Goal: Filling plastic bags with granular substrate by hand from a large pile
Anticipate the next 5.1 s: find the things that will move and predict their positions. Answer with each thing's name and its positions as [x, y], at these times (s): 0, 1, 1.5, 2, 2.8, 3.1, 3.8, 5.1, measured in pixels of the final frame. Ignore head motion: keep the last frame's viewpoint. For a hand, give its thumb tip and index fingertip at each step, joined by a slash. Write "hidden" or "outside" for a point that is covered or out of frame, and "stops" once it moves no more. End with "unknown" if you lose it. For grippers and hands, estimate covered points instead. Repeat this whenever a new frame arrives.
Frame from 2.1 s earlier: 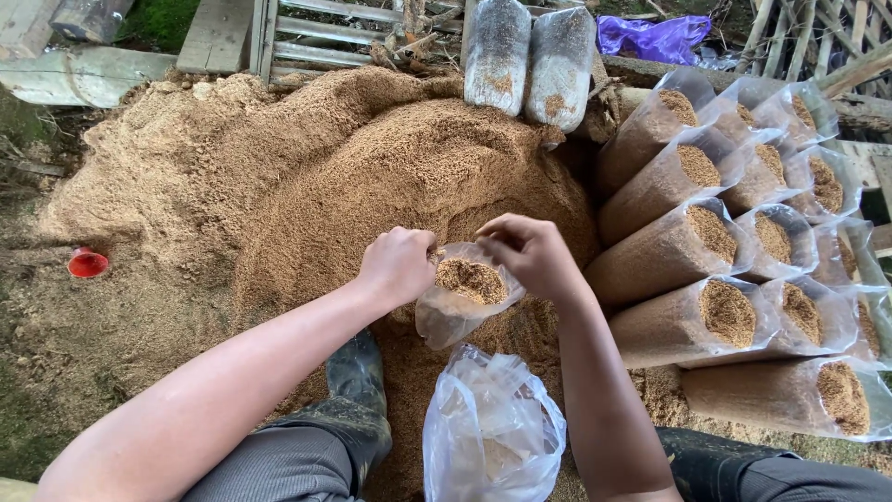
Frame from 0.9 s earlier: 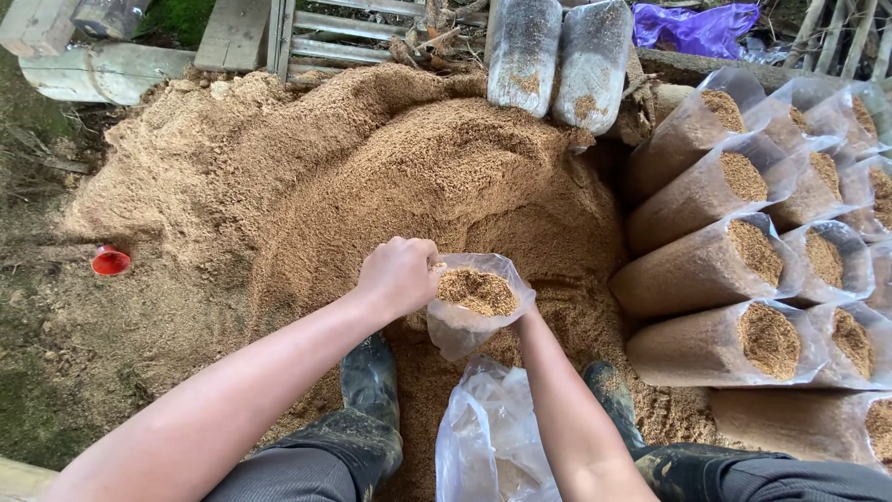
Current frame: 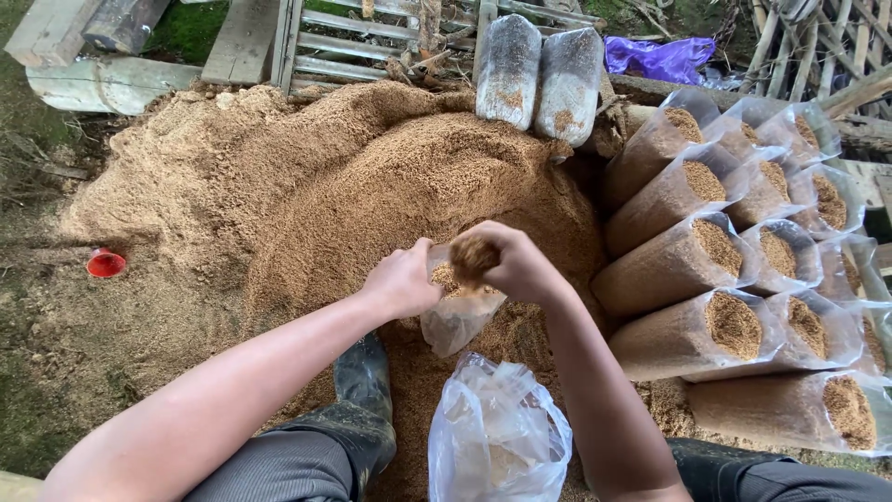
left hand: [442, 294]/[434, 251] [437, 293]/[436, 268] [441, 264]/[441, 271] [436, 262]/[437, 275] [436, 267]/[435, 274] [435, 269]/[434, 277] [436, 274]/[434, 279] [431, 317]/[439, 274]
right hand: [464, 277]/[454, 244] [467, 285]/[452, 281] [521, 243]/[519, 238] [481, 279]/[482, 274] [488, 249]/[489, 224] [478, 292]/[456, 268] [470, 290]/[465, 281] [496, 306]/[495, 322]

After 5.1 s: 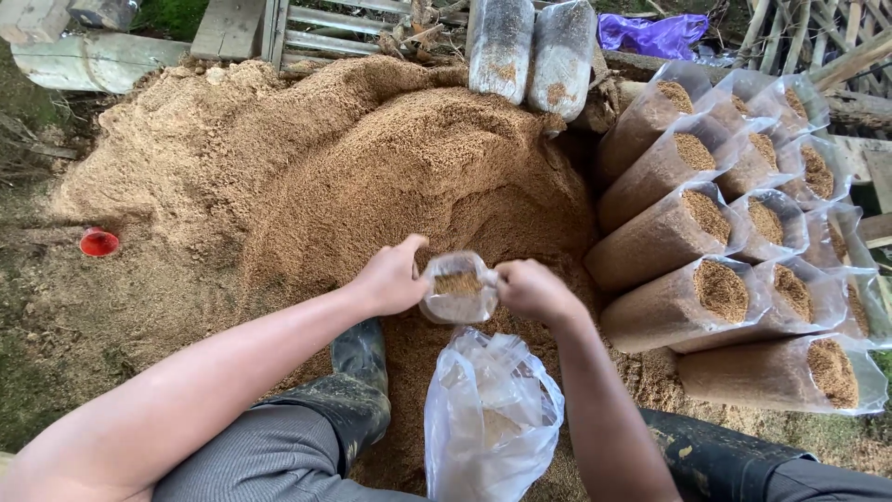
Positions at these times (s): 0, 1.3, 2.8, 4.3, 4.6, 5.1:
clear plastic bag of substrate: [457, 289] [462, 270] [455, 296] [464, 286] [459, 292] [460, 296]
left hand: [426, 288]/[434, 246] [427, 264]/[403, 285] [423, 298]/[400, 310] [427, 284]/[410, 298] [434, 297]/[414, 308] [440, 302]/[423, 314]
right hand: [490, 277]/[490, 293] [500, 259]/[500, 287] [570, 191]/[567, 198] [573, 216]/[578, 209] [550, 200]/[535, 200] [574, 175]/[578, 174]

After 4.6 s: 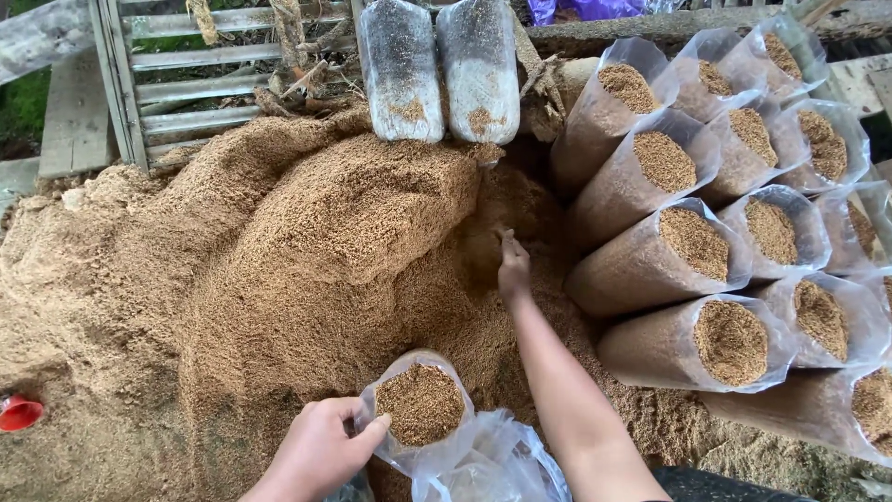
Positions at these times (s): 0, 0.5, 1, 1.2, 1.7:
left hand: [389, 421]/[366, 448] [398, 427]/[380, 447] [396, 443]/[397, 457] stops
right hand: [511, 230]/[496, 227] [535, 180]/[541, 174] [495, 193]/[494, 202] [490, 217]/[486, 229] [514, 168]/[511, 165]

